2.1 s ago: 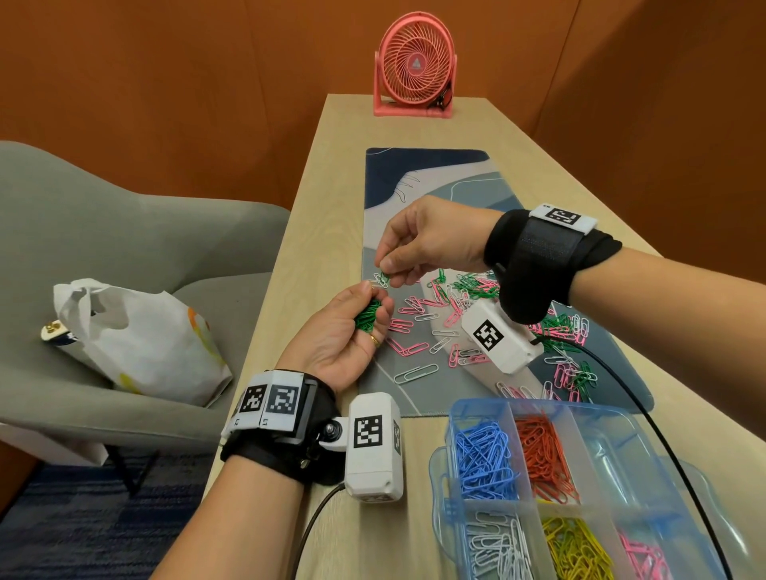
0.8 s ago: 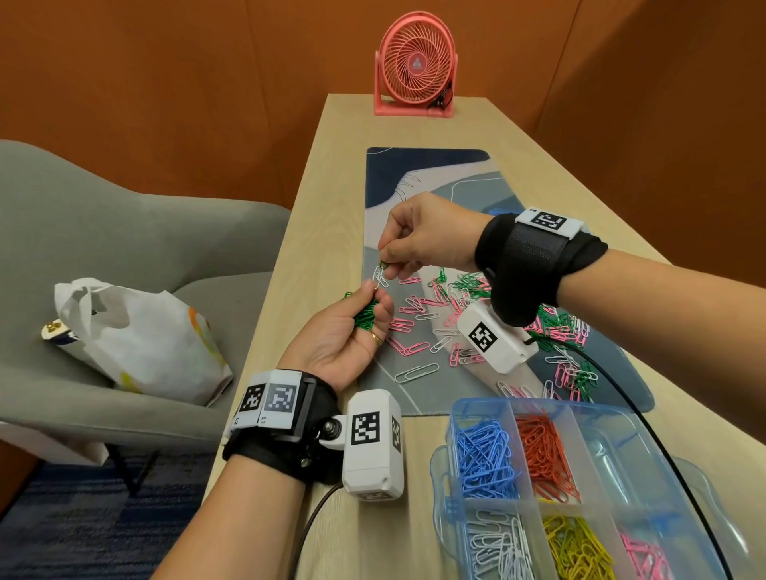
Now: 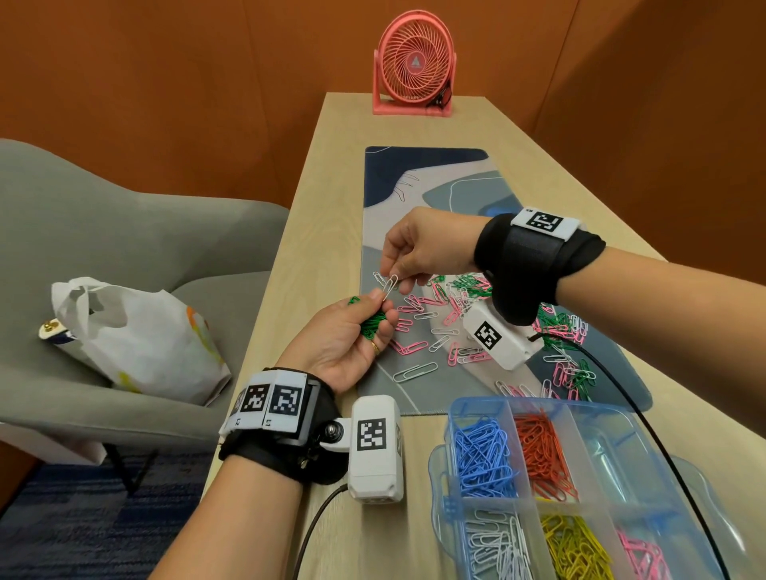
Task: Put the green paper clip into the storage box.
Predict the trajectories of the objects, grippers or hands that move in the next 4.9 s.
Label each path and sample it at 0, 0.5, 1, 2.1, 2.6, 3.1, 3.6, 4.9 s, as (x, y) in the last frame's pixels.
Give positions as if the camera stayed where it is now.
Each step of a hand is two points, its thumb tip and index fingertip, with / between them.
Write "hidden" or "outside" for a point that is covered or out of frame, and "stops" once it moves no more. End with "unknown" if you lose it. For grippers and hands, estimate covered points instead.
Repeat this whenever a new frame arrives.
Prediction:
left hand: (382, 290)/(385, 297) (380, 292)/(383, 298) (373, 290)/(386, 293) (367, 288)/(390, 289) (366, 289)/(390, 291) (367, 290)/(391, 291) (367, 290)/(399, 289) (370, 291)/(399, 291)
right hand: (395, 272)/(386, 275) (393, 259)/(391, 274) (415, 284)/(418, 289) (442, 271)/(445, 263) (452, 269)/(451, 275) (441, 266)/(443, 270) (393, 285)/(382, 284) (445, 293)/(459, 278)

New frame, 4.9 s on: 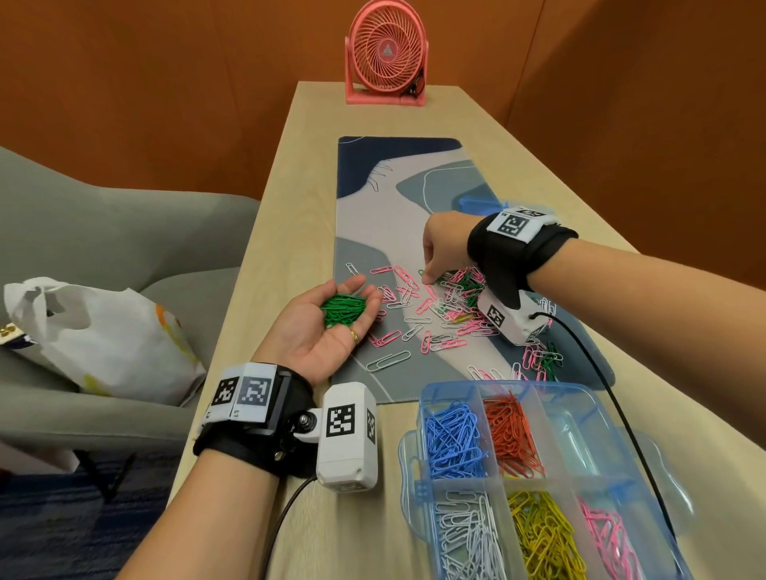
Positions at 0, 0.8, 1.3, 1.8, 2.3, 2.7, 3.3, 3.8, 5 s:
bunch of green paper clips: (342, 310) (353, 312) (361, 313) (400, 317) (546, 388) (561, 410) (574, 432) stops
left hand: (341, 281)/(371, 281) (351, 285)/(383, 287) (366, 281)/(389, 285) (434, 299)/(442, 293) (576, 383)/(594, 382) (600, 415)/(617, 396) (621, 359)/(574, 355) (559, 316)/(552, 327) (413, 271)/(434, 278)
right hand: (419, 282)/(433, 266) (407, 264)/(398, 257) (404, 283)/(392, 281) (578, 363)/(570, 358) (595, 406)/(589, 406) (597, 407)/(595, 422) (593, 406)/(586, 408) (593, 399)/(566, 371) (478, 290)/(478, 286)

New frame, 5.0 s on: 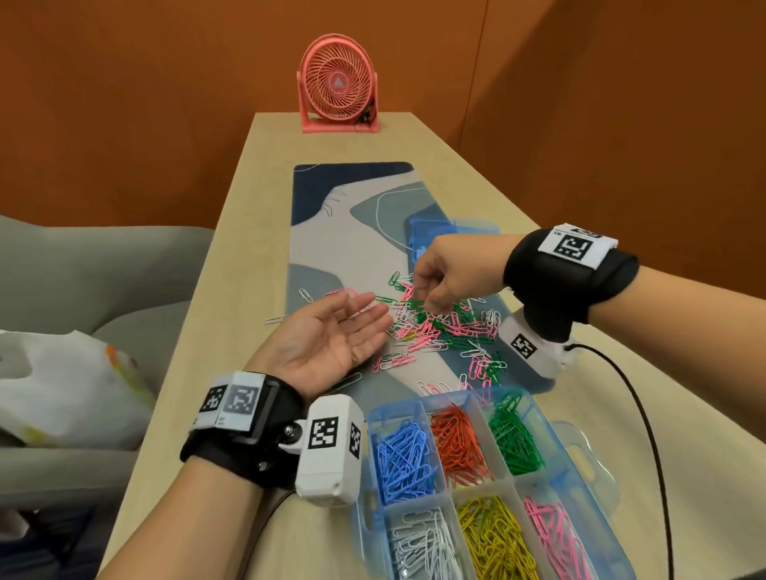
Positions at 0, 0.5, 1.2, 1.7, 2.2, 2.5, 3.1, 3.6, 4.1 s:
bunch of green paper clips: hidden (342, 323) (352, 339) (357, 345) (352, 338) (353, 339) (339, 338) (345, 339) (347, 339)
left hand: (356, 293)/(378, 298) (336, 301)/(366, 302) (358, 324)/(371, 307) (355, 308)/(381, 314) (350, 305)/(384, 308) (353, 311)/(378, 313) (352, 328)/(366, 310) (351, 322)/(370, 310) (353, 320)/(371, 312)
right hand: (422, 307)/(420, 303) (445, 318)/(429, 324) (452, 343)/(445, 332) (435, 325)/(440, 318) (361, 316)/(349, 314) (433, 312)/(423, 312) (491, 364)/(493, 357) (509, 335)/(513, 332) (491, 326)/(490, 328)

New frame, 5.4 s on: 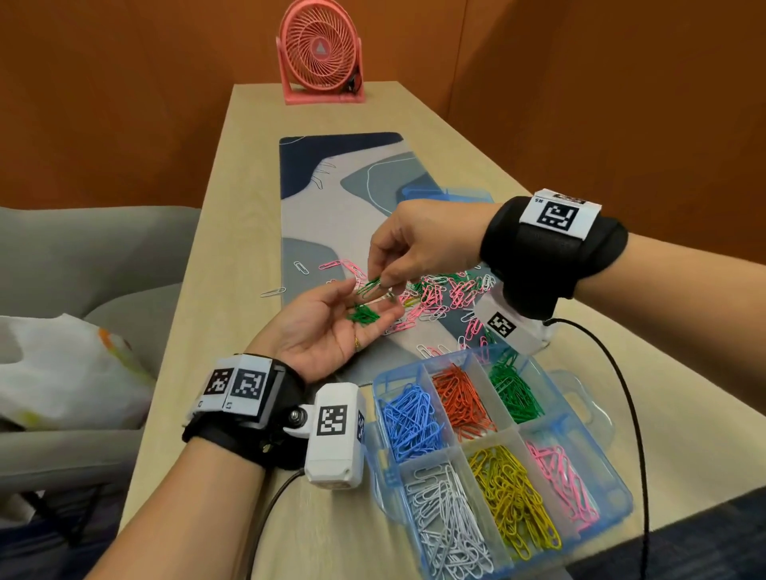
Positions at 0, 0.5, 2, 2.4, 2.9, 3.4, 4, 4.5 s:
bunch of green paper clips: (364, 315) (357, 308) (357, 309) (358, 309) (369, 314) (359, 303) (350, 302) (349, 302)
left hand: (361, 279)/(393, 287) (357, 281)/(384, 287) (357, 279)/(384, 286) (356, 279)/(383, 285) (366, 280)/(396, 295) (354, 280)/(381, 284) (351, 284)/(369, 279) (351, 285)/(371, 280)
right hand: (381, 280)/(373, 282) (486, 300)/(476, 300) (491, 335)/(483, 326) (504, 329)/(504, 327) (407, 286)/(395, 283) (420, 279)/(414, 272) (416, 280)/(409, 279) (430, 285)/(432, 284)

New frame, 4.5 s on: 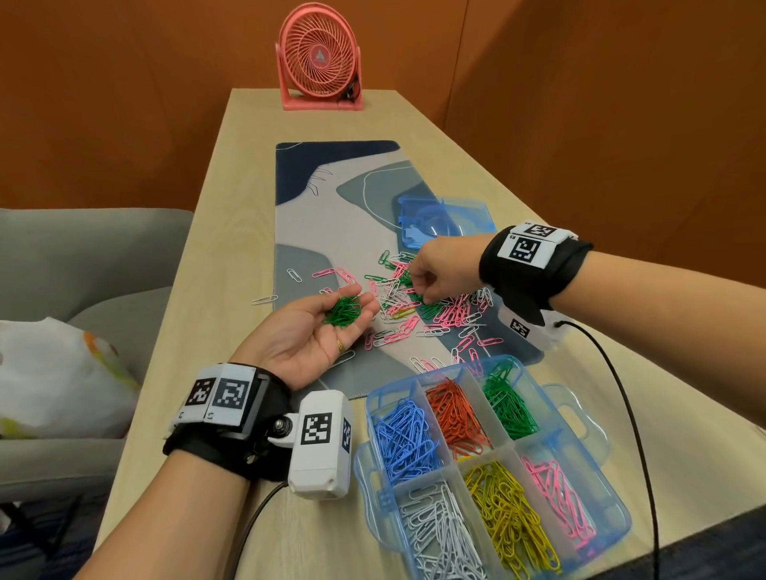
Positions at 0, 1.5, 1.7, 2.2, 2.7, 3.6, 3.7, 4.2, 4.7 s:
right hand: (424, 296)/(426, 295) (431, 307)/(434, 305) (429, 307)/(429, 301) (433, 308)/(421, 302) (434, 302)/(435, 300) (404, 284)/(397, 288) (424, 297)/(424, 299) (434, 304)/(435, 302) (411, 295)/(416, 295)

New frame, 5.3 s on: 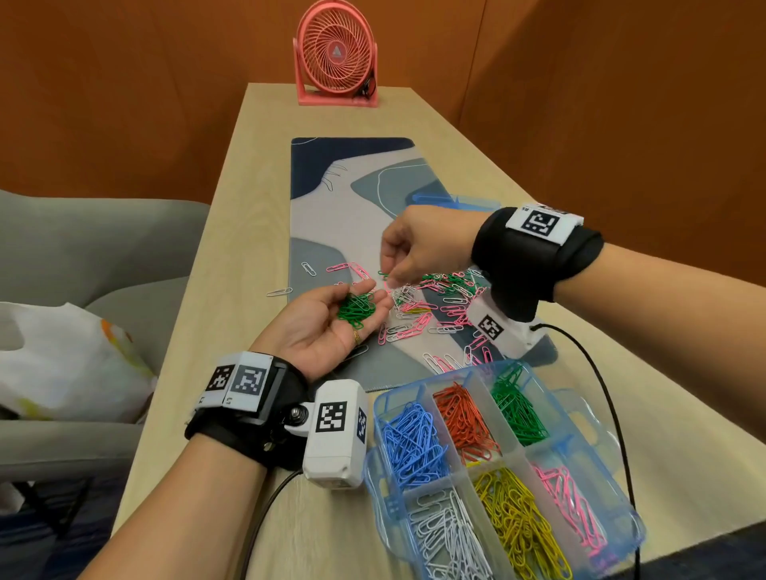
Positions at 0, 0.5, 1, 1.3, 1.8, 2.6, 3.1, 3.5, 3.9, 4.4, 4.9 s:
right hand: (385, 286)/(386, 275) (417, 267)/(409, 271) (456, 288)/(459, 279) (457, 282)/(466, 283) (387, 277)/(373, 278) (446, 275)/(456, 277) (457, 280)/(460, 281) (429, 272)/(423, 268) (424, 286)/(424, 280) (421, 258)/(420, 262) (365, 275)/(347, 272)

